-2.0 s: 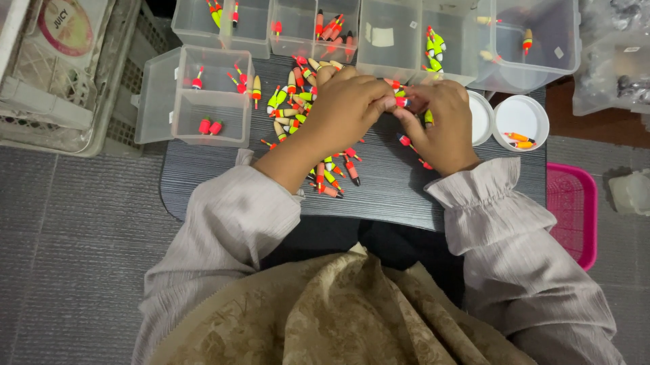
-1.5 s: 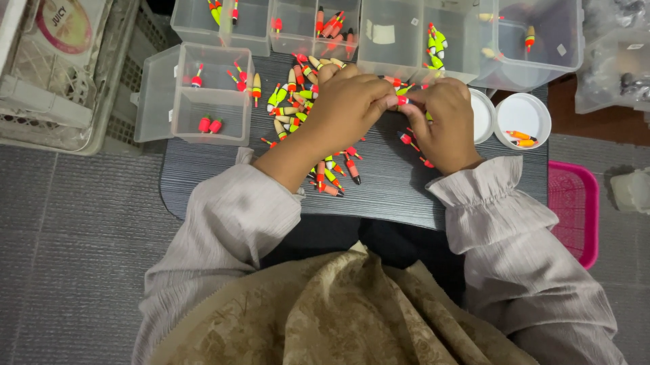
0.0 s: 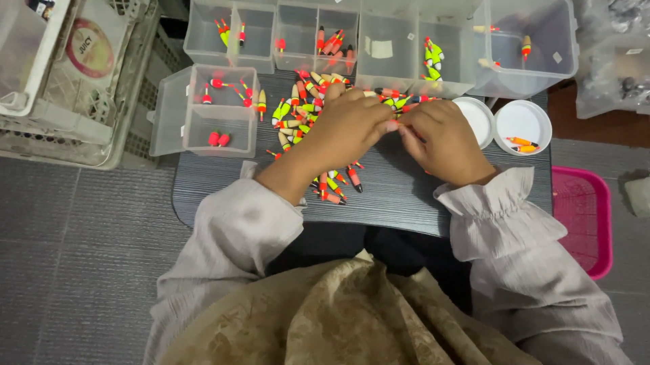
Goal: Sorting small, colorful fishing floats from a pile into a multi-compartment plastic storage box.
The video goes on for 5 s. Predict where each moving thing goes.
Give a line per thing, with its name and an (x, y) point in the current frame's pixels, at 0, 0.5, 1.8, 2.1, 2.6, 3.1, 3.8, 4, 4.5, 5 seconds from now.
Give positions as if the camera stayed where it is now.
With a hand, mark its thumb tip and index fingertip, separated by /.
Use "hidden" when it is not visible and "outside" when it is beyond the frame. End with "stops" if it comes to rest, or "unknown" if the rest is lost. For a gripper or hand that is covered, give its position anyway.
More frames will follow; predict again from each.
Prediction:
red float with blue band: (395, 124) (395, 119) (394, 117) (395, 117) (396, 115) (397, 116) (231, 59) (226, 70) (212, 99) (212, 99)
tan float with red tip: (390, 116) (390, 116) (390, 116) (390, 116) (390, 116) (390, 116) (390, 116) (391, 117) (382, 129) (400, 150)
left hand: (391, 127)/(392, 119) (395, 125)/(391, 116) (395, 126)/(396, 110) (395, 124)/(394, 110) (404, 122)/(392, 115) (392, 119)/(398, 110) (215, 76)/(225, 55) (248, 64)/(230, 32) (381, 123)/(375, 119) (378, 125)/(371, 116)
right hand: (400, 129)/(400, 123) (403, 124)/(401, 122) (402, 121)/(401, 121) (403, 121)/(402, 121) (407, 121)/(404, 121) (406, 119)/(405, 121) (398, 118)/(398, 112) (398, 123)/(397, 110) (390, 128)/(386, 115) (404, 134)/(411, 129)

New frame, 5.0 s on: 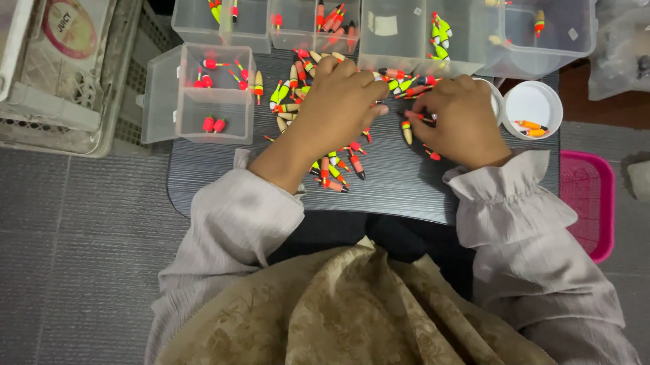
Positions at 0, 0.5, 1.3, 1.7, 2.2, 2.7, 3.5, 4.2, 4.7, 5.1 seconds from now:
long salmon-pink float: (414, 116) (402, 97) (402, 99) (403, 98) (404, 96) (408, 96) (407, 93) (338, 2) (343, 1) hidden
red float with blue band: hidden hidden hidden hidden (427, 132) (427, 132) (427, 132) (427, 132) (433, 133) (420, 114)
left hand: (382, 109)/(375, 99) (392, 100)/(381, 103) (399, 97)/(392, 96) (401, 96)/(393, 100) (403, 100)/(400, 88) (399, 95)/(392, 97) (399, 95)/(397, 92) (319, 29)/outside (364, 61)/(376, 42) (402, 111)/(402, 92)
right hand: (409, 118)/(417, 113) (412, 101)/(399, 94) (417, 102)/(406, 112) (421, 96)/(411, 112) (422, 95)/(413, 111) (421, 94)/(411, 106) (422, 94)/(412, 103) (429, 122)/(435, 114) (428, 144)/(429, 129) (420, 121)/(424, 114)

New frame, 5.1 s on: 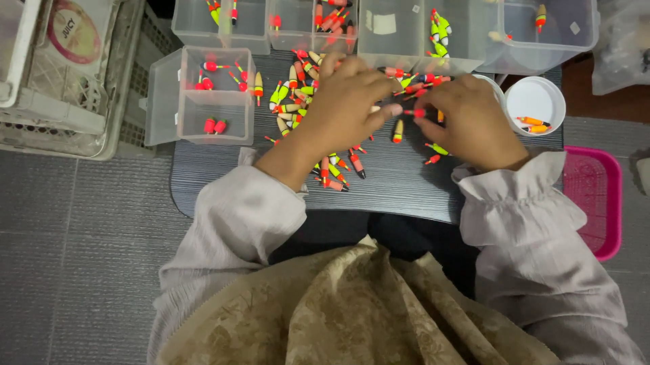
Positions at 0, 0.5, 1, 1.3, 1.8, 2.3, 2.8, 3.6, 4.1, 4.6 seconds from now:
red float with blue band: (418, 114) (405, 103) (406, 101) (406, 102) (405, 101) (405, 103) (405, 102) (404, 102) (404, 104) (334, 97)
left hand: (400, 110)/(399, 91) (392, 102)/(385, 112) (388, 104)/(387, 108) (390, 104)/(385, 113) (393, 105)/(388, 111) (398, 105)/(389, 111) (394, 104)/(386, 114) (397, 103)/(388, 110) (399, 105)/(385, 114) (174, 63)/(176, 60)
right hand: (418, 120)/(422, 112) (405, 110)/(410, 96) (401, 114)/(409, 88) (402, 112)/(407, 90) (405, 110)/(410, 95) (408, 109)/(405, 97) (403, 111)/(411, 92) (406, 108)/(408, 96) (409, 109)/(409, 104) (411, 116)/(422, 115)

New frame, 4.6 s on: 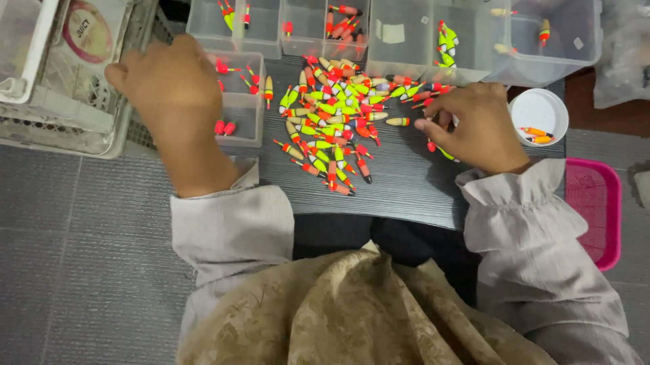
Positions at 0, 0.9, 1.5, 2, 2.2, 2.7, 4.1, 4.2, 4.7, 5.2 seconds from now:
red float with blue band: (347, 104) (235, 91) stops
red oval float: (432, 146) (412, 133) (416, 120) (417, 117) (417, 117) (417, 113) stops
left hand: (191, 66)/(193, 63) (401, 129)/(400, 121) (401, 127)/(399, 125) (403, 122)/(407, 116) (405, 120)/(407, 114) (404, 116)/(406, 113) (404, 117)/(406, 111) (402, 114)/(397, 124) (401, 114)/(395, 123) (401, 112)/(390, 123)
right hand: (420, 125)/(431, 124) (413, 144)/(419, 133) (412, 123)/(415, 114) (410, 123)/(416, 113) (409, 128)/(414, 103) (413, 120)/(415, 108) (414, 120)/(418, 108) (415, 119)/(416, 109) stops

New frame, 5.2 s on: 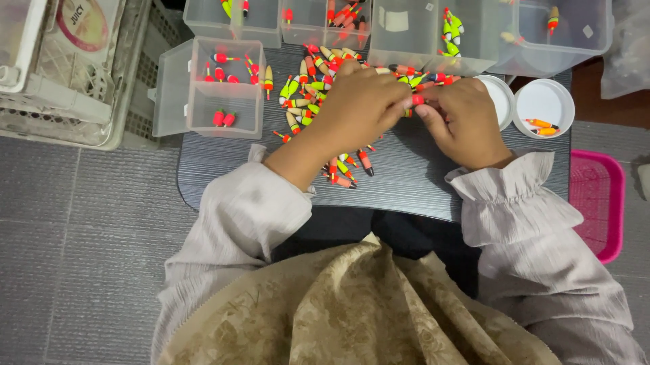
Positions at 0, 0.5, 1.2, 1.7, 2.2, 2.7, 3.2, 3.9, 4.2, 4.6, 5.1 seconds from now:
red float with yellow band: hidden hidden (407, 102) (409, 100) (410, 98) (411, 99) (408, 98) (408, 97) (407, 97) (408, 103) (219, 77)
left hand: (404, 101)/(393, 113) (340, 42)/(343, 21) (404, 98)/(386, 107) (411, 100)/(392, 106) (409, 101)/(406, 91) (409, 99)/(403, 95) (409, 107)/(407, 93) (416, 106)/(408, 93) (417, 107)/(409, 93) (406, 96)/(398, 98) (218, 90)/(228, 80)
right hand: (418, 106)/(415, 100) (375, 146)/(388, 137) (414, 102)/(419, 105) (414, 104)/(414, 107) (417, 101)/(419, 106) (416, 104)/(416, 105) (416, 103)/(417, 104) (414, 103)/(415, 104) (416, 103)/(415, 105) (410, 103)/(411, 106) (369, 147)/(383, 128)

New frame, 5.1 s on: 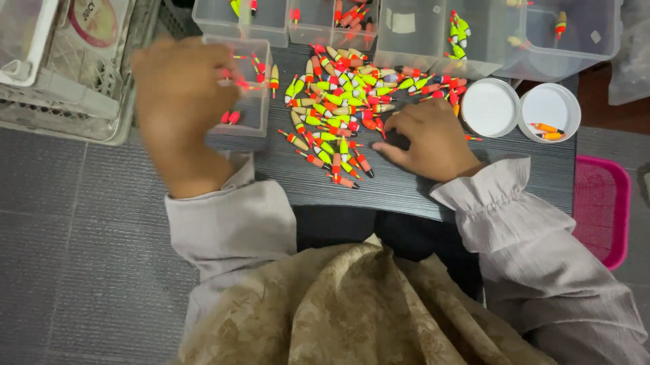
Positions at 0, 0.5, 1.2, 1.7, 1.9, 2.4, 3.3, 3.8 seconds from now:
red float with yellow band: (227, 77) (238, 99) stops
small red float: hidden (394, 112) (401, 104) (405, 104) (405, 103) (407, 104) (404, 101) (404, 97)
left hand: (226, 90)/(236, 80) (393, 103)/(378, 107) (408, 108)/(401, 100) (409, 104)/(398, 103) (408, 106)/(408, 98) (405, 101)/(396, 103) (412, 109)/(407, 93) (407, 101)/(404, 91)
right hand: (374, 149)/(389, 131) (395, 113)/(407, 116) (410, 110)/(410, 111) (410, 107)/(411, 111) stops

